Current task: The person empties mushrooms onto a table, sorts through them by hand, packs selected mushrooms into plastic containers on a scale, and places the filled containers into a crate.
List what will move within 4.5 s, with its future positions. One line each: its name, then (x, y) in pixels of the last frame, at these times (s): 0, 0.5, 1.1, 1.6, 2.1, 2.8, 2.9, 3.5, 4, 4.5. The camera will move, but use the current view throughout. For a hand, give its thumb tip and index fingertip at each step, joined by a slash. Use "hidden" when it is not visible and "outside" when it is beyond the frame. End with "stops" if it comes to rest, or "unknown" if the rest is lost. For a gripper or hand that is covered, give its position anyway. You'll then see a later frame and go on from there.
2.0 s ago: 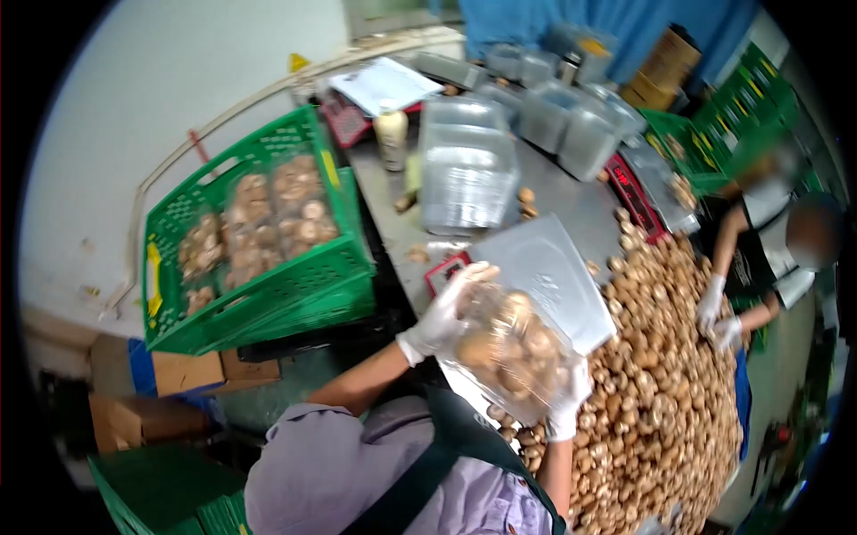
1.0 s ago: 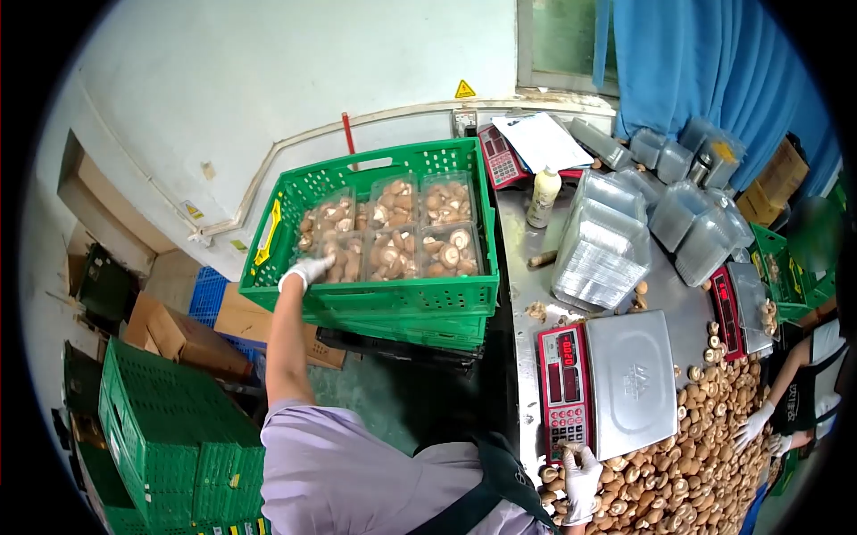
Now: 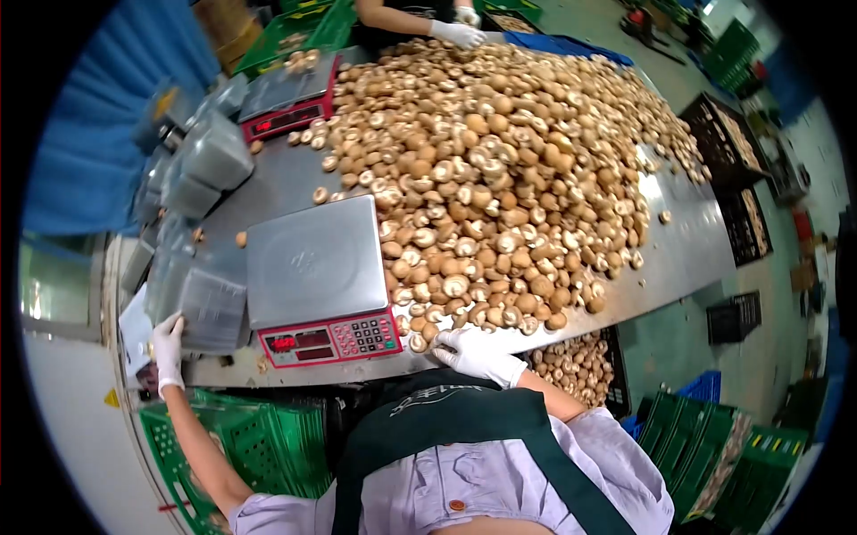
open clear plastic clamshell container: (191, 297) (174, 295) (302, 267) stops
left hand: (179, 320)/(177, 313) (130, 304)/(125, 297) (297, 312)/(296, 298) (484, 315)/(464, 271) (518, 316)/(525, 292) (456, 347)/(443, 312) (465, 345)/(451, 308) (510, 302)/(522, 259) (486, 324)/(486, 288) (515, 336)/(515, 279)
right hand: (435, 352)/(438, 346) (450, 354)/(450, 348) (476, 341)/(478, 336) (526, 269)/(533, 251) (542, 288)/(544, 266) (634, 284)/(641, 274) (627, 290)/(634, 280) (582, 257)/(583, 242) (615, 275)/(611, 264) (597, 275)/(597, 257)

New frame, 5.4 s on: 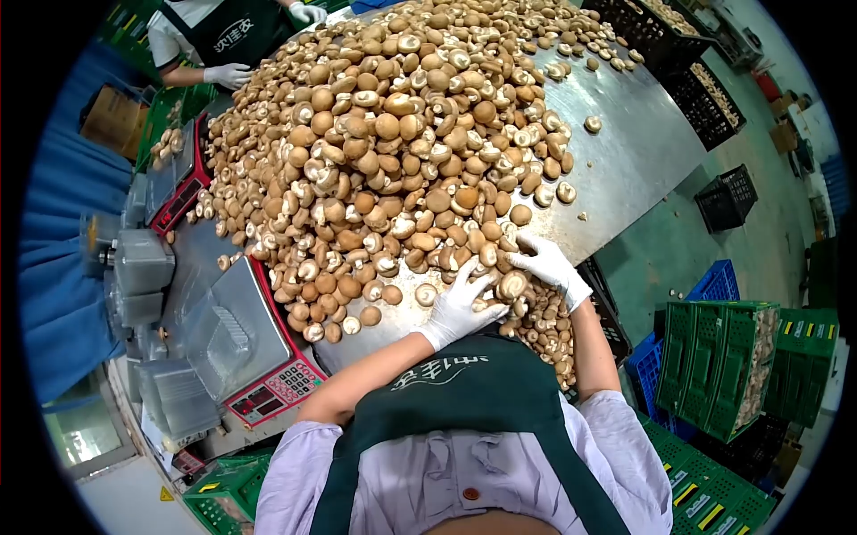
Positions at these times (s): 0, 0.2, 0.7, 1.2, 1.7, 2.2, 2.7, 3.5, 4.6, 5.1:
left hand: (499, 312)/(495, 275) (498, 309)/(493, 275) (513, 307)/(513, 283) (421, 266)/(441, 275) (417, 298)/(413, 287) (436, 330)/(440, 306) (488, 315)/(503, 301) (413, 307)/(412, 273) (400, 305)/(405, 279) (386, 295)/(387, 261)
right hand: (508, 257)/(514, 237) (502, 257)/(511, 233) (503, 254)/(512, 231) (495, 222)/(501, 197) (489, 293)/(491, 256) (507, 263)/(513, 229) (525, 296)/(524, 277) (461, 265)/(460, 233) (445, 275)/(450, 242) (430, 243)/(432, 202)

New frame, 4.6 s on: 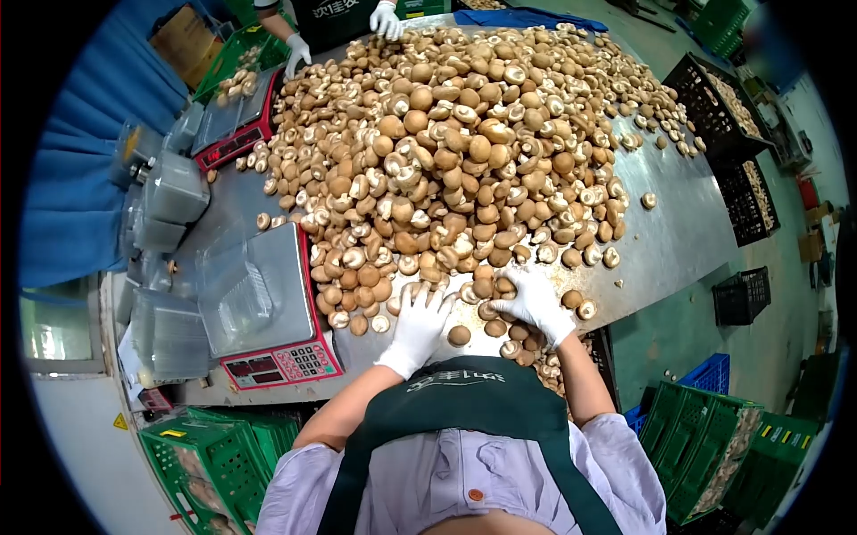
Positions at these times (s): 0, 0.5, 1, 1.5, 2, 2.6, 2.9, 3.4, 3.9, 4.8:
handful of brown mushrooms: hidden hidden hidden hidden (417, 312) (434, 321) (438, 327) (444, 341) (442, 330) (433, 334)
left hand: (439, 319)/(450, 296) (429, 306)/(440, 274) (405, 326)/(414, 301) (455, 289)/(465, 269) (417, 307)/(434, 278) (421, 296)/(451, 299) (421, 297)/(451, 304) (435, 300)/(474, 318) (433, 302)/(453, 300) (430, 316)/(446, 310)
right hand: (491, 304)/(502, 274) (484, 270)/(496, 232) (525, 296)/(531, 272) (527, 295)/(539, 270) (512, 272)/(512, 264) (511, 268)/(520, 255) (494, 290)/(499, 266) (487, 310)/(491, 270) (486, 279)/(493, 260) (486, 268)/(497, 257)

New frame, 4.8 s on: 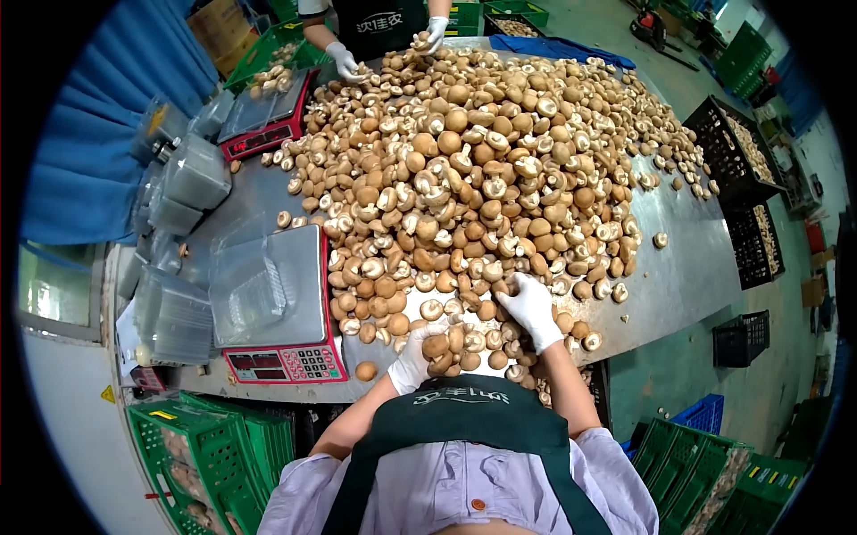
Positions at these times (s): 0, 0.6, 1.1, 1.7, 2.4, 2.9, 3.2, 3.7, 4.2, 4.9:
handful of brown mushrooms: (445, 350) (447, 357) (460, 361) (463, 351) (457, 345) (454, 339) (459, 343) (455, 340) (399, 343) (381, 349)
brown mushroom with white stem: hidden hidden hidden hidden hidden (525, 231) (492, 297) hidden hidden hidden
left hand: (444, 333)/(460, 329) (452, 334)/(466, 342) (469, 342)/(490, 333) (466, 331)/(486, 333) (448, 319)/(478, 322) (437, 323)/(460, 325) (449, 326)/(477, 323) (439, 317)/(469, 326) (383, 316)/(407, 318) (369, 323)/(395, 328)
right hand: (501, 292)/(512, 282) (527, 267)/(539, 254) (534, 288)/(542, 267) (507, 317)/(507, 295) (497, 316)/(504, 302) (519, 240)/(530, 215) (493, 315)/(495, 272) (493, 345)/(495, 318) (488, 410)/(486, 401) (453, 390)/(452, 382)

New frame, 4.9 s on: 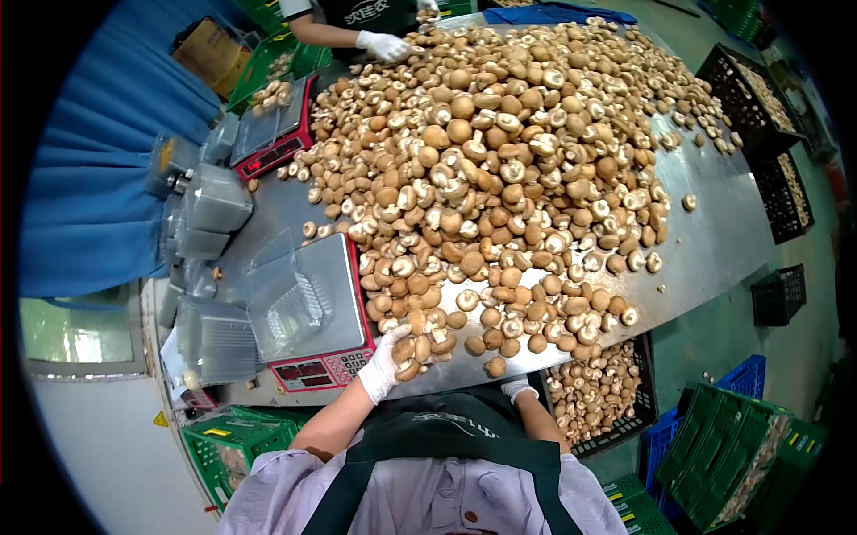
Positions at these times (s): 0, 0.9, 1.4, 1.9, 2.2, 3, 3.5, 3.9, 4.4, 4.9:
handful of brown mushrooms: (420, 345) (351, 389) (279, 307) (284, 311) stops
left hand: (404, 323)/(432, 323) (326, 379)/(353, 364) (285, 318)/(274, 297) (397, 371)/(395, 354) (424, 375)/(423, 354) (389, 96)/(363, 46) (474, 365)/(490, 335) (482, 360)/(497, 330) (498, 349)/(511, 313) (500, 335)/(501, 310)
right hand: (498, 373)/(496, 365) (471, 398)/(478, 392) (524, 384)/(530, 382) (527, 373)/(532, 366) (530, 366)/(530, 358) (498, 357)/(497, 341) (501, 366)/(494, 356) (511, 366)/(499, 352) (518, 357)/(511, 338) (533, 342)/(525, 316)

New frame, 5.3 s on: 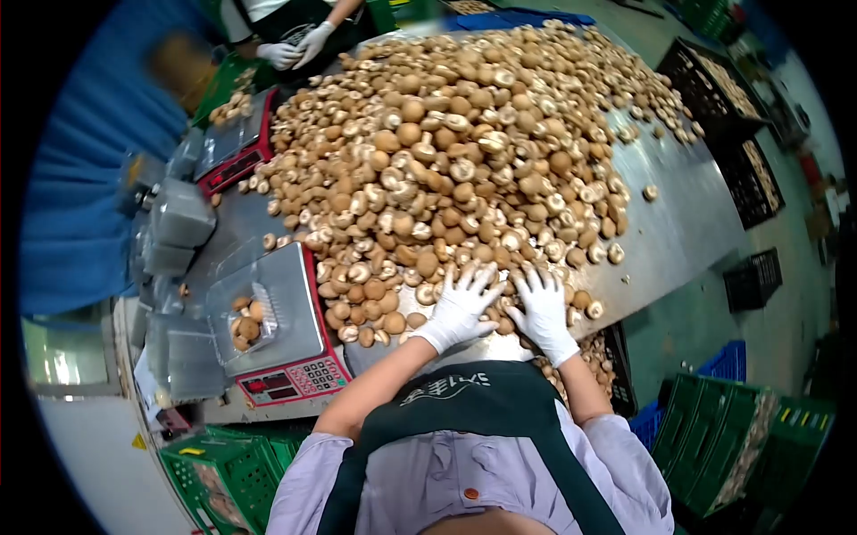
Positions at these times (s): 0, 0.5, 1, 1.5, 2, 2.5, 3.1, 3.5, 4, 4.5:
left hand: (495, 324)/(502, 285) (457, 327)/(456, 295) (501, 309)/(502, 267) (478, 333)/(484, 304) (474, 333)/(473, 293) (469, 319)/(468, 288) (457, 314)/(458, 289) (457, 313)/(458, 290) (455, 313)/(457, 291) (282, 99)/(264, 78)
right hand: (511, 306)/(518, 273) (531, 295)/(538, 274) (535, 243)/(549, 216) (551, 272)/(552, 264) (566, 243)/(574, 223) (617, 234)/(598, 229) (615, 209)/(622, 205) (617, 198)/(621, 196) (625, 222)/(636, 221) (625, 188)/(620, 182)

